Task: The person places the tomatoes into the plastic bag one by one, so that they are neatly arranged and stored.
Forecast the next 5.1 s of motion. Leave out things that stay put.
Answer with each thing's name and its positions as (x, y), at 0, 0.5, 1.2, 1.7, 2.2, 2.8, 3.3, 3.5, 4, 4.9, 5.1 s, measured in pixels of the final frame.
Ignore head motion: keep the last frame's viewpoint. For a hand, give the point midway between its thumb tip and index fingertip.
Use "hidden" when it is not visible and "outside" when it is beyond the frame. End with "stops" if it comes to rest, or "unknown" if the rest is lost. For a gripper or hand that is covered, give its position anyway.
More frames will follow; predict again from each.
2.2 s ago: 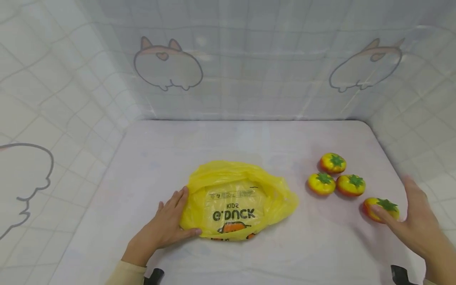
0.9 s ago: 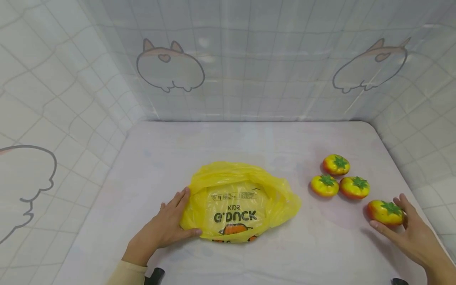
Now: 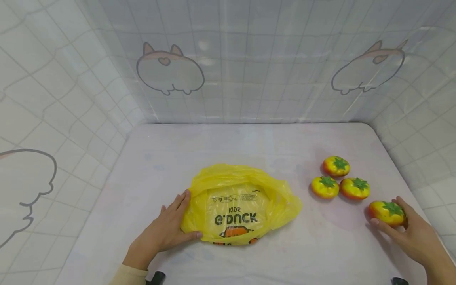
yellow-red toy tomato: (386, 214) (394, 207) (381, 189) (347, 176) (311, 171) (278, 168) (254, 173) (249, 175) (237, 178) (219, 190) (217, 193)
right hand: (385, 209) (391, 202) (375, 184) (340, 175) (304, 168) (271, 167) (246, 173) (242, 174) (230, 178) (211, 192) (210, 195)

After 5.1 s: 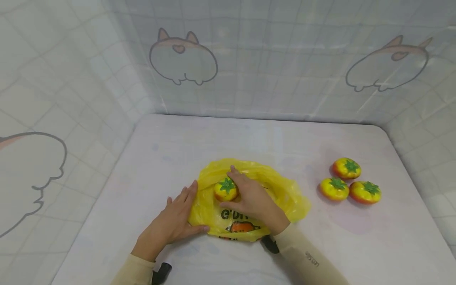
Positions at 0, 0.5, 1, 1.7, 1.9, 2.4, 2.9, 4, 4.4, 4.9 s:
right hand: (217, 190) (216, 185) (216, 186) (217, 183) (217, 180) (223, 170) (237, 162) (276, 155) (288, 154) (308, 157)

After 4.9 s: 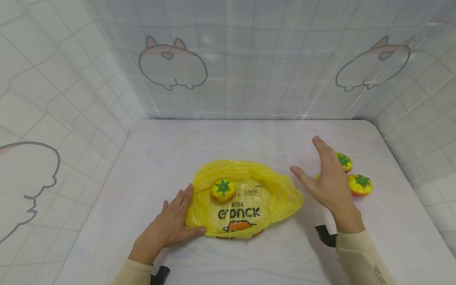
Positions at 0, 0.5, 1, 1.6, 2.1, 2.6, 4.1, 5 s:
yellow-red toy tomato: (359, 185) (359, 185) (359, 185) (359, 185) (359, 185) (359, 185) (358, 186) (367, 179)
right hand: (299, 155) (314, 156) (344, 157) (365, 164) (369, 165) (370, 167) (349, 183) (360, 176)

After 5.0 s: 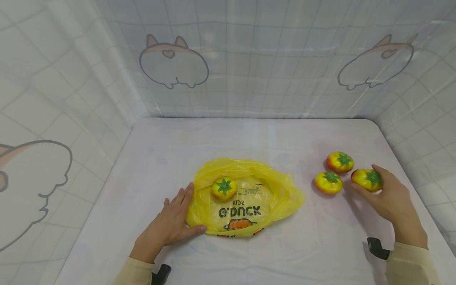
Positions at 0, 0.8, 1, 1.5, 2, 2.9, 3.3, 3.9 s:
yellow-red toy tomato: (367, 180) (367, 165) (362, 163) (346, 154) (326, 153) (279, 159) (268, 164) (257, 175)
right hand: (361, 176) (361, 161) (356, 159) (339, 151) (319, 150) (270, 159) (260, 164) (248, 175)

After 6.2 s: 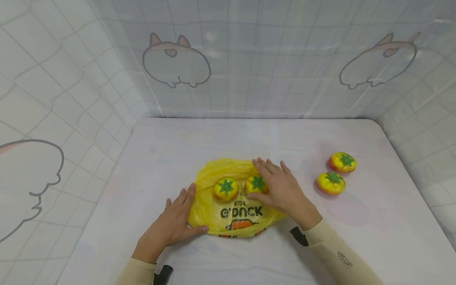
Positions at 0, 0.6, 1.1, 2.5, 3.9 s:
right hand: (245, 180) (250, 173) (259, 169) (299, 155) (334, 163)

